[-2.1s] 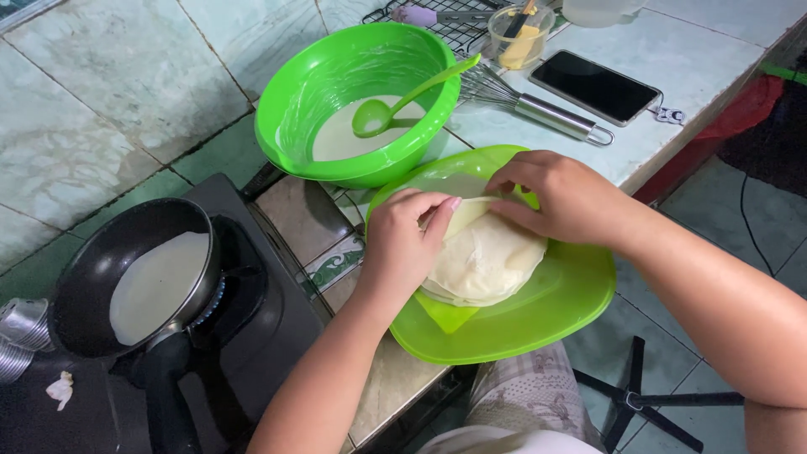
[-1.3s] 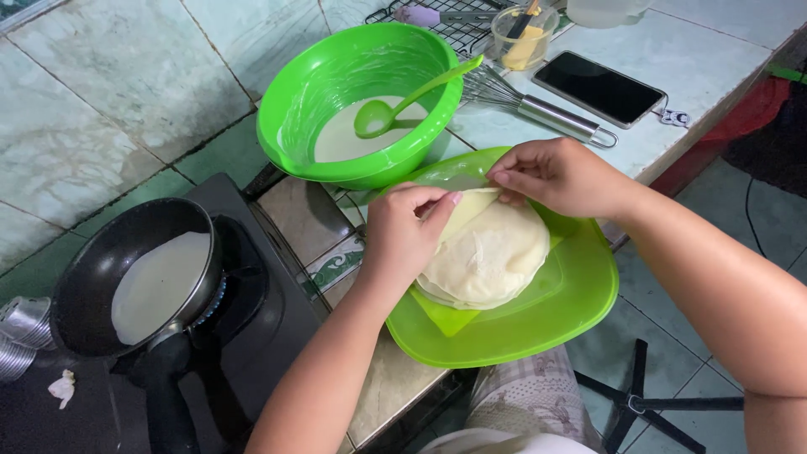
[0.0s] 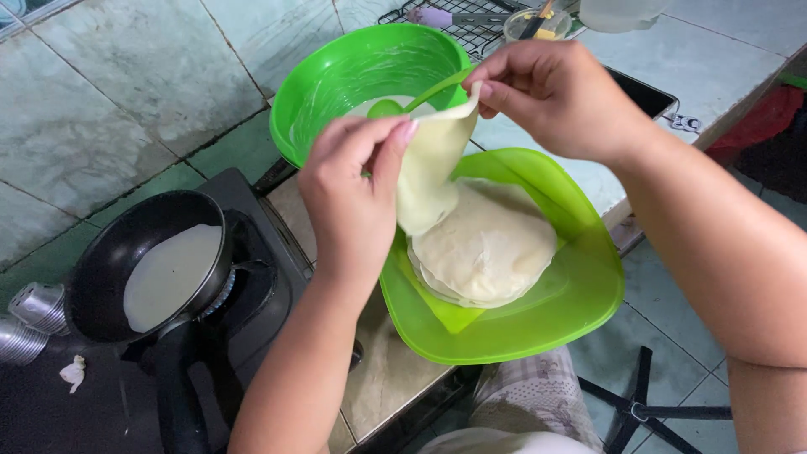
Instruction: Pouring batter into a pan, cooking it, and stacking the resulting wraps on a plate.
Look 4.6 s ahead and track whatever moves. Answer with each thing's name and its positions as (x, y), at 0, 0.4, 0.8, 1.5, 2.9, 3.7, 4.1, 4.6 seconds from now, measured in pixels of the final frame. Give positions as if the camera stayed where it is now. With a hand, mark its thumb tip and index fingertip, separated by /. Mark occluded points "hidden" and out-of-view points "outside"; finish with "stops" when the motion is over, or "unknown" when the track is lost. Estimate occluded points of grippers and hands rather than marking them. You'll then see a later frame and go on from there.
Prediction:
thin cooked wrap: (431, 166) (439, 162) (468, 147) (491, 247) (486, 251) (484, 247) stops
left hand: (404, 126)/(397, 118) (435, 94)/(426, 87) (436, 132)/(433, 122) (420, 269)/(408, 244) (434, 226)/(423, 212) (437, 219)/(425, 198) (437, 217)/(432, 211) (440, 225)/(428, 214)
right hand: (484, 91)/(472, 87) (499, 144)/(482, 103) (528, 130)/(515, 114) (587, 225)/(577, 204) (496, 189)/(499, 188) (501, 184)/(512, 184) (502, 197)/(508, 190) (511, 186)/(510, 181)

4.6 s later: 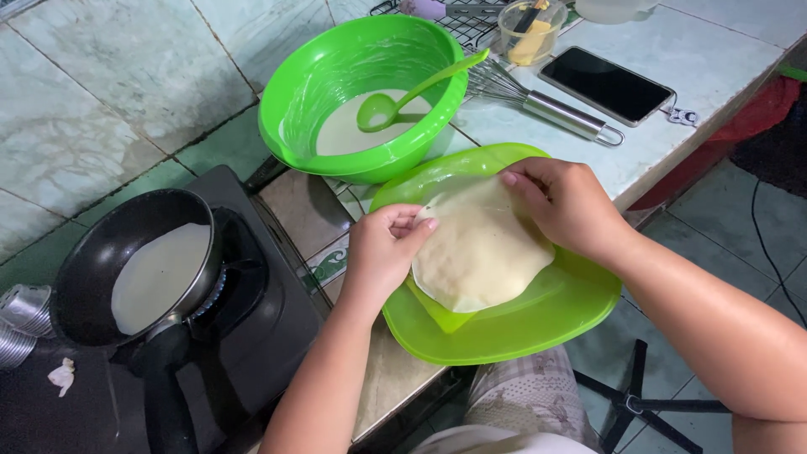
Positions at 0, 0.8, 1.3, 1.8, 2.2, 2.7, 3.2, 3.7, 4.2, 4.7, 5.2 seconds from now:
thin cooked wrap: (480, 242) (480, 245) (493, 246) (517, 277) (493, 250) (480, 240) stops
left hand: (435, 223)/(423, 212) (426, 230)/(425, 221) (416, 230)/(417, 216) (418, 270)/(419, 248) (405, 235)/(408, 219) (424, 196)/(427, 191) (442, 193)/(445, 179) (435, 195)/(438, 178) (431, 204)/(427, 202) (427, 197)/(424, 188) (441, 196)/(439, 188)
right hand: (507, 184)/(506, 178) (518, 203)/(513, 196) (550, 196)/(535, 192) (593, 225)/(577, 215) (569, 209)/(554, 204) (530, 183)/(522, 186) (500, 183)/(491, 176) (489, 183)/(480, 170) (481, 172)/(476, 165) (450, 191)/(456, 190) (448, 191)/(448, 181)

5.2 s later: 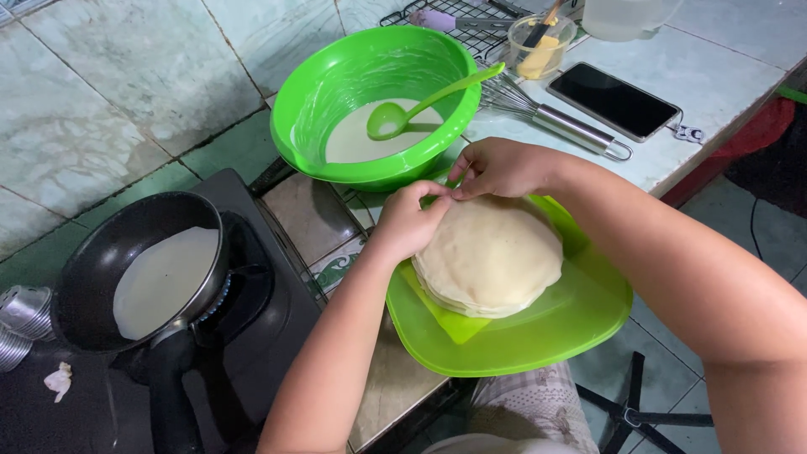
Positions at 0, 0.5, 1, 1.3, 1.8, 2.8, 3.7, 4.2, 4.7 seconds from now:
left hand: (449, 203)/(446, 195) (438, 201)/(441, 196) (435, 210)/(434, 204) (431, 225)/(427, 213) (418, 265)/(411, 241) (434, 305)/(419, 266) (404, 285)/(402, 254) (389, 275)/(392, 267) (391, 272)/(393, 259)
right hand: (456, 198)/(455, 189) (452, 202)/(446, 196) (459, 200)/(454, 187) (463, 196)/(463, 180) (530, 249)/(518, 214) (566, 266)/(569, 230) (610, 230)/(594, 226) (612, 226)/(603, 247) (612, 221)/(604, 245)

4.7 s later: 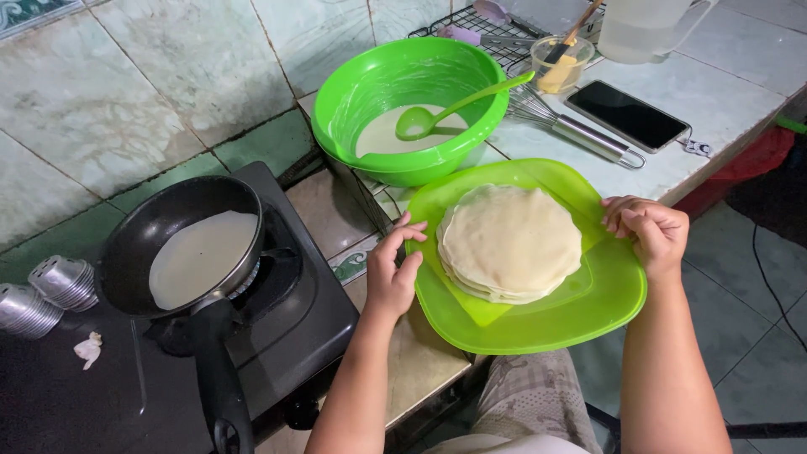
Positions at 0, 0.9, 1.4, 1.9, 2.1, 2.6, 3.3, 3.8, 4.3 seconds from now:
green plastic ladle: (454, 107) (454, 107) (454, 107) (451, 96) (441, 89) (431, 66) (464, 104) (439, 57) (434, 73)
left hand: (417, 252)/(420, 241) (416, 253)/(421, 237) (402, 148)/(343, 132) (417, 174)/(365, 145) (409, 169)/(361, 150) (409, 179)/(371, 162) (409, 182)/(372, 167) (401, 183)/(366, 169) (399, 182)/(363, 170)
right hand: (631, 215)/(622, 238) (634, 210)/(625, 233) (521, 102)/(557, 77) (482, 76)/(499, 63) (455, 58)/(455, 41) (442, 69)/(435, 56) (485, 33)/(503, 37) outside (445, 100)/(444, 79)

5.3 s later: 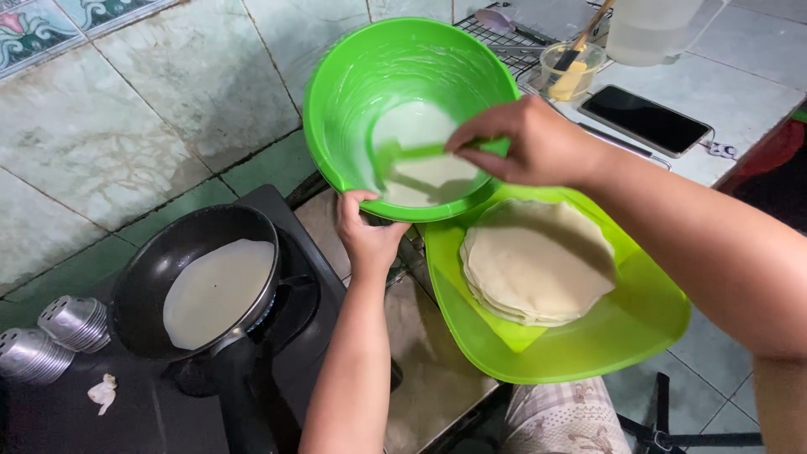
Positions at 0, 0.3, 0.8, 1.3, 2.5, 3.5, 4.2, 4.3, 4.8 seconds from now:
green plastic ladle: (426, 151) (402, 119) (436, 93) (435, 93) (420, 97) (400, 114) (403, 107) (410, 118) (406, 98)
right hand: (466, 163)/(452, 151) (444, 138)/(428, 127) (486, 108)/(482, 101) (507, 113)/(510, 116) (458, 128)/(460, 118) (450, 131)/(431, 118) (454, 122)/(429, 112) (464, 129)/(438, 121) (461, 112)/(432, 104)

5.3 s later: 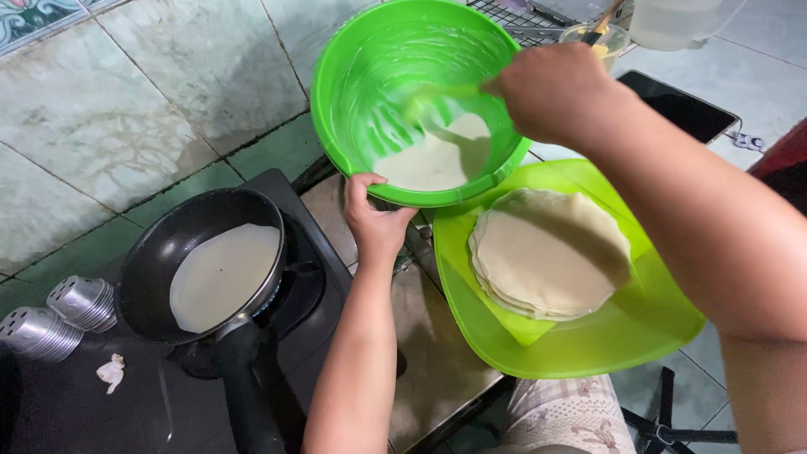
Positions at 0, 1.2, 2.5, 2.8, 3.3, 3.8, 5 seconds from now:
green plastic ladle: (448, 93) (462, 83) (482, 73) (473, 55) (485, 108) (462, 151) (413, 73)
right hand: (528, 105)/(488, 104) (511, 88)/(512, 89) (571, 59)/(535, 46) (557, 54)/(514, 37) (537, 103)/(545, 104) (504, 136)/(500, 130) (455, 98)/(446, 82)

